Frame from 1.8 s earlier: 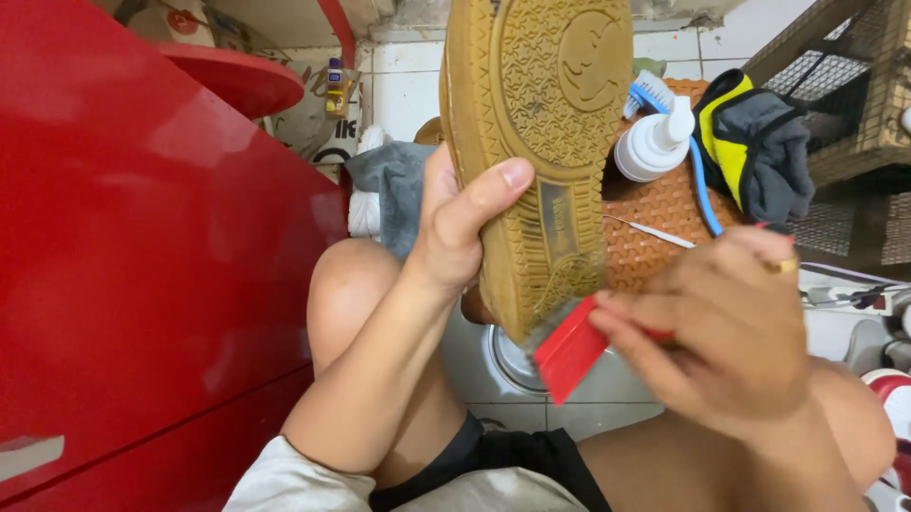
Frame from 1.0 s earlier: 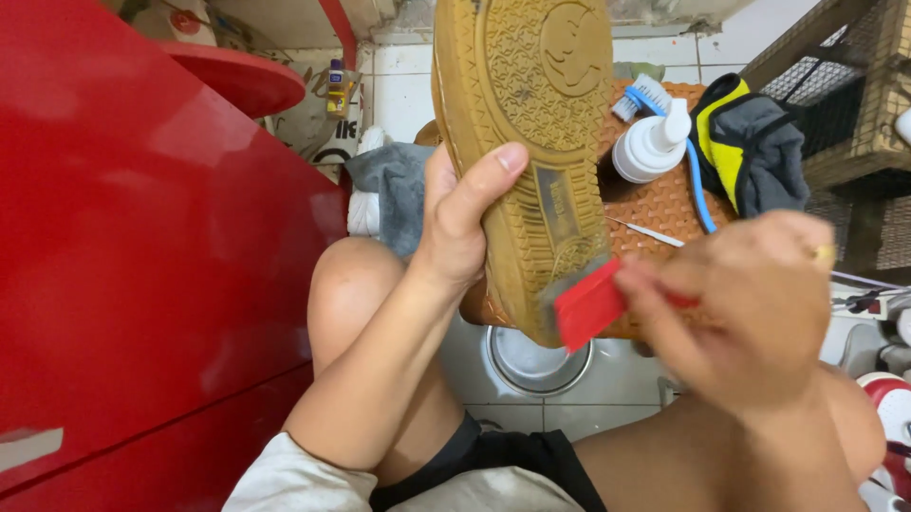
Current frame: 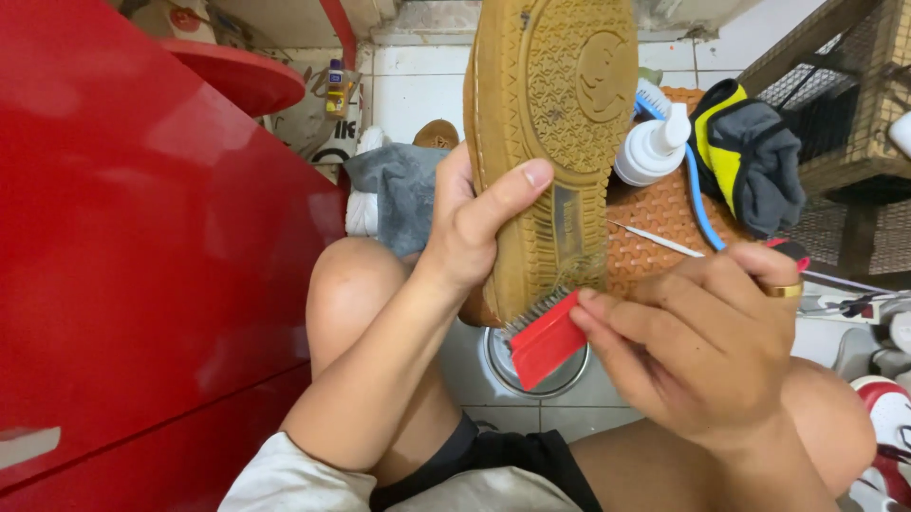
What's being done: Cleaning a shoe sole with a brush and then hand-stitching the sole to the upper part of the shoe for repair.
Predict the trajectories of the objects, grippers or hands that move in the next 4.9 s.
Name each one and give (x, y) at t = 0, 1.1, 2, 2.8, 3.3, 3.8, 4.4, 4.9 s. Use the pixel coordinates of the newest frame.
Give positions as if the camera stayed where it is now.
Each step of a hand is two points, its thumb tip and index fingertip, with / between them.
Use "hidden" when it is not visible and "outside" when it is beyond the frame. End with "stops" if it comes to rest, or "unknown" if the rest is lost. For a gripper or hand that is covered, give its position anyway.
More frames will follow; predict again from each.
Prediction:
tan rubber-soled shoe: (548, 156) (554, 172) (503, 146) (500, 147) (472, 129) (470, 124) (489, 139) (500, 151)
red scrub brush: (561, 334) (640, 273) (562, 340) (624, 292) (576, 328) (648, 262) (625, 283) (608, 323)
left hand: (541, 169)/(552, 143) (537, 171)/(556, 139) (476, 135)/(496, 111) (459, 121)/(498, 109) (423, 118)/(454, 77) (436, 135)/(429, 72) (442, 127)/(484, 90) (450, 120)/(501, 95)
right hand: (575, 305)/(593, 312) (667, 229)/(683, 251) (577, 312)/(592, 320) (644, 255)/(674, 281) (601, 301)/(614, 313) (675, 224)/(688, 241) (644, 241)/(664, 267) (632, 287)/(653, 298)

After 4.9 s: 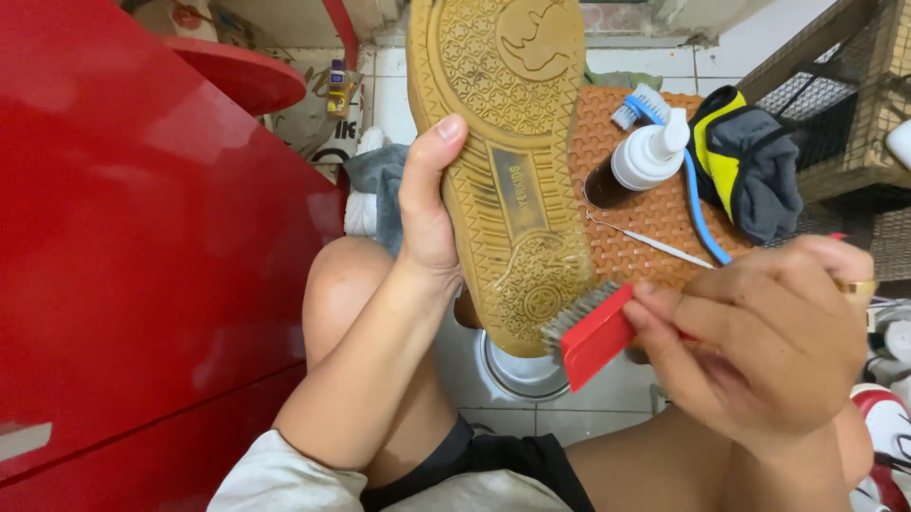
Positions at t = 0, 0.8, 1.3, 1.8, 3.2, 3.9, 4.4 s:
tan rubber-soled shoe: (501, 156) (529, 157) (537, 165) (540, 169) (544, 173) (545, 173) (557, 182)
red scrub brush: (606, 330) (639, 275) (639, 276) (638, 281) (639, 281) (634, 296) (644, 278)
left hand: (452, 124)/(504, 101) (519, 132)/(538, 119) (531, 138)/(545, 116) (537, 142)/(551, 118) (544, 141)/(558, 126) (542, 141)/(556, 123) (540, 149)/(567, 140)
right hand: (631, 295)/(651, 306) (656, 236)/(667, 249) (657, 236)/(667, 246) (660, 241)/(668, 253) (659, 239)/(668, 258) (660, 251)/(668, 268) (673, 234)/(686, 250)

